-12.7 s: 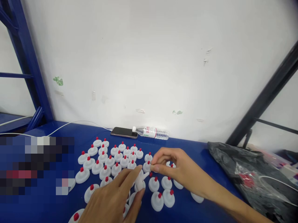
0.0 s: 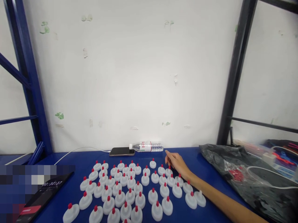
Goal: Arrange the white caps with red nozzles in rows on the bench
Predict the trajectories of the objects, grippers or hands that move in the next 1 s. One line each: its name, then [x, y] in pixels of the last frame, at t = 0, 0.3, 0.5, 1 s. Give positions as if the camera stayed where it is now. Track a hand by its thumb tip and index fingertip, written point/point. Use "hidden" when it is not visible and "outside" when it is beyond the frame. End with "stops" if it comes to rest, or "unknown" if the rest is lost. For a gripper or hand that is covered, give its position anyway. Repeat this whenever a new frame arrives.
right hand: [165, 150]/[166, 162] [171, 146]/[166, 157] [172, 146]/[163, 157] [171, 147]/[159, 157]

